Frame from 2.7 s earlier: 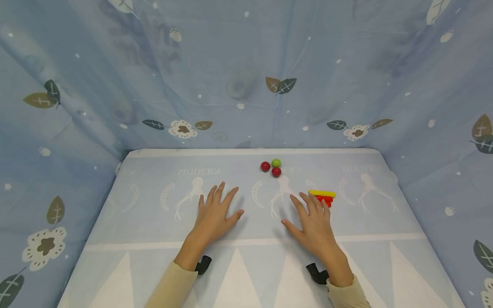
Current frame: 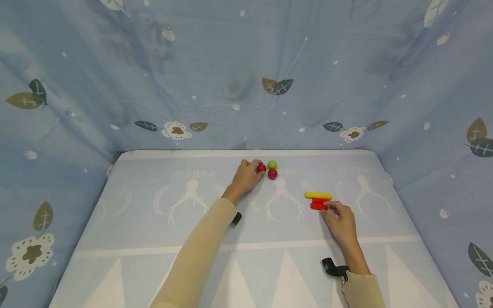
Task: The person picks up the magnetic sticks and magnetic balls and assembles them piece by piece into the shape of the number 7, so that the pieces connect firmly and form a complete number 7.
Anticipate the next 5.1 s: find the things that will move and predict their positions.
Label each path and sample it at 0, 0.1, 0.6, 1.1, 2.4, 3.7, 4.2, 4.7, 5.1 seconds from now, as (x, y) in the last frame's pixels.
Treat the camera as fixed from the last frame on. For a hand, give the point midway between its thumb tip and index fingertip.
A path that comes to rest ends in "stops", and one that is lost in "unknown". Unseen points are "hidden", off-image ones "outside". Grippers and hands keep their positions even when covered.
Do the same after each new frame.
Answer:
red magnetic ball: (262, 169) (262, 168) (261, 169) (259, 170) (225, 202) (219, 209) stops
short red magnetic stick: (319, 206) (319, 207) (319, 207) (319, 208) (277, 203) (253, 204) (242, 205) (236, 207) (233, 208)
left hand: (261, 168) (261, 168) (260, 169) (258, 170) (225, 203) (218, 209) stops
right hand: (322, 208) (322, 209) (322, 210) (320, 210) (279, 206) (254, 207) (243, 208) (235, 210) (233, 210)

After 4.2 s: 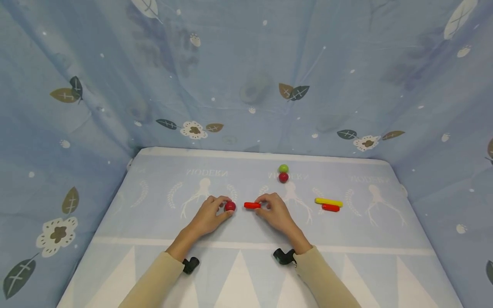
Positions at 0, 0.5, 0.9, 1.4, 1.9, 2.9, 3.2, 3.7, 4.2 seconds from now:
red magnetic ball: (283, 177) (283, 177) (283, 177) (283, 177) (283, 177) (283, 177) (284, 178) (283, 177) (277, 186)
right hand: (253, 208) (246, 209) (244, 210) (245, 208) (262, 198) (284, 178) (283, 178) (282, 178) (276, 187)

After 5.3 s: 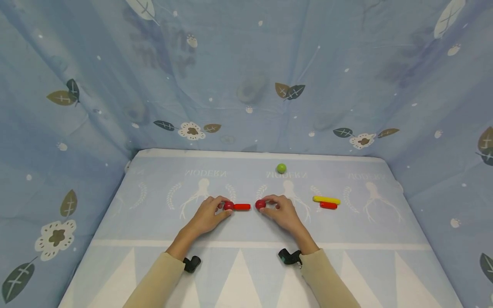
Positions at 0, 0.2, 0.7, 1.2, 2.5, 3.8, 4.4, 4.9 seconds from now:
short red magnetic stick: (328, 205) (328, 205) (328, 205) (328, 205) (328, 205) (329, 207) (324, 207) (307, 207)
right hand: (259, 206) (257, 207) (255, 207) (255, 208) (312, 205) (329, 209) (323, 209) (306, 209)

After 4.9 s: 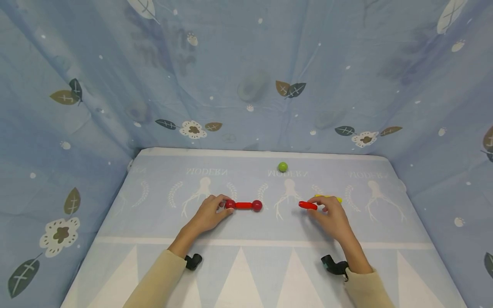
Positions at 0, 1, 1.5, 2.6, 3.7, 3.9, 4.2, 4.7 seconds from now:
short red magnetic stick: (308, 205) (253, 218) (239, 229) (239, 233) stops
right hand: (307, 208) (252, 220) (237, 231) (247, 230) (315, 206) (320, 204) (322, 201) (324, 195)

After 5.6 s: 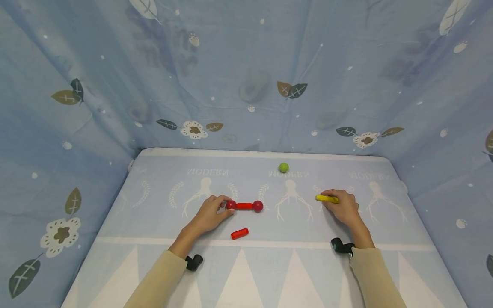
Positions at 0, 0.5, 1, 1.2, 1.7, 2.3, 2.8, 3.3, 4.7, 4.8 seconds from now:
long yellow magnetic stick: (327, 198) (323, 198) (302, 205) (295, 207) (274, 216) (260, 225) (255, 226) stops
right hand: (322, 198) (319, 196) (299, 198) (292, 200) (273, 210) (259, 219) (255, 220) stops

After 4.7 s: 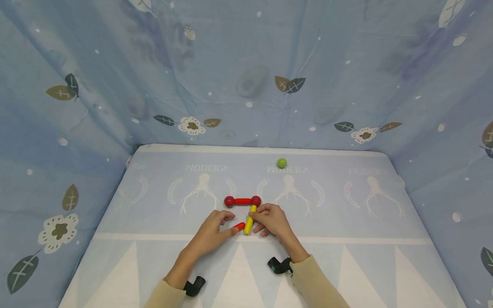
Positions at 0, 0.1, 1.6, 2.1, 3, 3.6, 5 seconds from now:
short red magnetic stick: (238, 228) (238, 228) (239, 239) (242, 244) (239, 244) (235, 245) (235, 244)
left hand: (234, 224) (235, 226) (236, 242) (240, 247) (237, 247) (232, 245) (236, 235)

